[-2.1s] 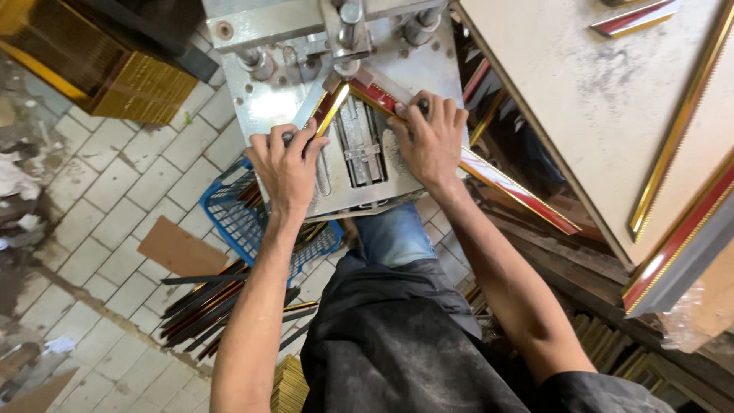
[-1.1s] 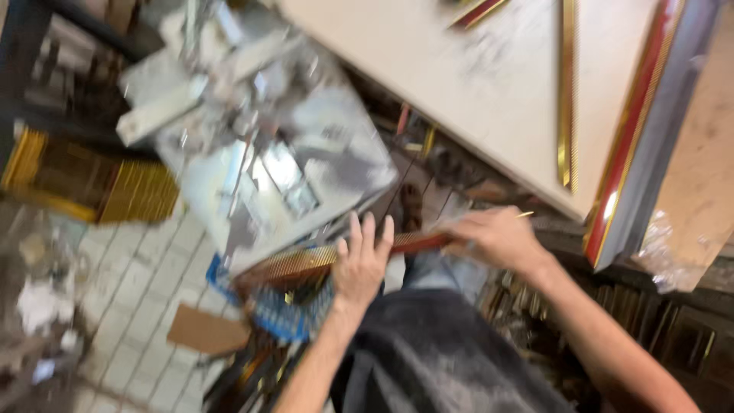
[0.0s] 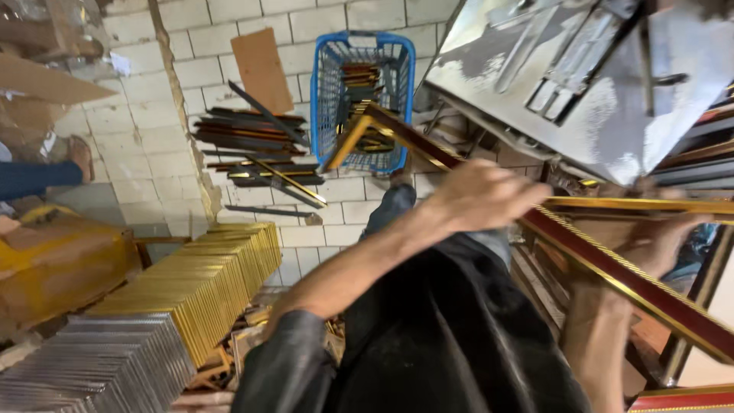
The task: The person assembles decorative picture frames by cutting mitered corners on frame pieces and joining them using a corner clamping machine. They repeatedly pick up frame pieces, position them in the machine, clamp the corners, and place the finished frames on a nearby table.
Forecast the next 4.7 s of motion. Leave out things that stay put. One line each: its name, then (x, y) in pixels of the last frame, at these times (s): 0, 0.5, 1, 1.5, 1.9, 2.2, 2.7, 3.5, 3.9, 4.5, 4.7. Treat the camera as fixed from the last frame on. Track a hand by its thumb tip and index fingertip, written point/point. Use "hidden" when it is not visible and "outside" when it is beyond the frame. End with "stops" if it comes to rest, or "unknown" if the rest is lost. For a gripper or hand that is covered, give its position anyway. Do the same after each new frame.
red and gold picture frame assembly: (522, 212) (394, 138) (447, 78) (448, 77) (441, 79) (448, 70) (471, 67) (395, 95) (445, 108) (440, 78) (440, 71)
red and gold L-shaped frame half: (642, 208) (470, 189) (479, 146) (493, 142) (496, 141) (490, 142) (466, 148) (470, 159) (491, 169) (477, 146) (487, 138)
left hand: (531, 193)/(524, 195) (404, 148)/(397, 120) (480, 77)/(504, 46) (532, 62)/(538, 35) (528, 64)/(530, 43) (477, 85)/(475, 42) (305, 165)/(317, 172) (588, 31)/(557, 51) (517, 89)/(528, 59) (526, 67)/(537, 39) (540, 51)/(542, 28)
right hand: (702, 222)/(662, 219) (594, 119)/(618, 106) (602, 84)/(626, 77) (600, 75)/(622, 76) (595, 79)/(619, 84) (607, 100)/(647, 71) (634, 91)/(699, 75) (589, 114)/(639, 71) (581, 117)/(614, 101) (593, 84)/(615, 79) (600, 75)/(624, 79)

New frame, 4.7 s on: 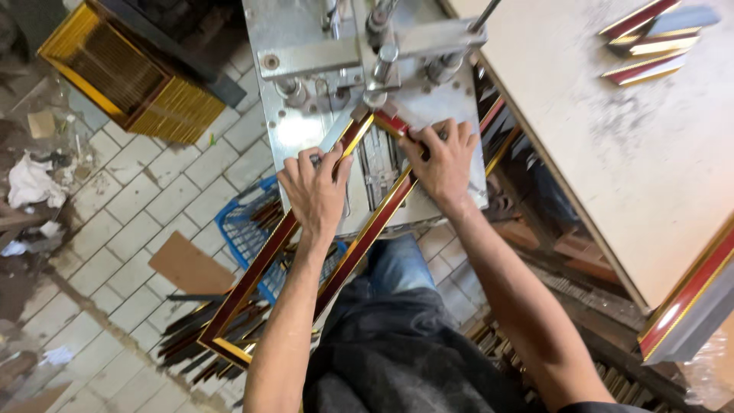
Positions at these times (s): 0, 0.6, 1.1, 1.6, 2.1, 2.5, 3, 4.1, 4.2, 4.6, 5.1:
red and gold picture frame assembly: (292, 220) (289, 224) (391, 223) outside hidden hidden hidden hidden hidden hidden hidden
red and gold L-shaped frame half: (361, 243) (357, 249) (392, 292) hidden hidden hidden hidden hidden hidden hidden hidden
short red and gold mitered piece: hidden outside outside outside outside outside outside (452, 202) (446, 208) (407, 229) (356, 157)
long red and gold mitered strip: (690, 287) (690, 287) (690, 287) (690, 287) (690, 287) (690, 287) (690, 287) (690, 287) outside (706, 255) (507, 244)
left hand: (349, 159)/(337, 146) (352, 155)/(338, 133) (337, 255)/(310, 238) (416, 178)/(403, 154) (376, 189)/(368, 180) (382, 184)/(376, 177) (386, 176)/(383, 168) (443, 207)/(424, 192) (435, 217)/(417, 203) (403, 244)/(389, 228) (351, 183)/(345, 173)
right hand: (401, 144)/(417, 137) (402, 141)/(419, 123) (401, 297)/(397, 278) outside outside outside (555, 36)/outside (682, 202)/outside (675, 224)/outside (702, 216)/(701, 210) (463, 218)/(457, 193)

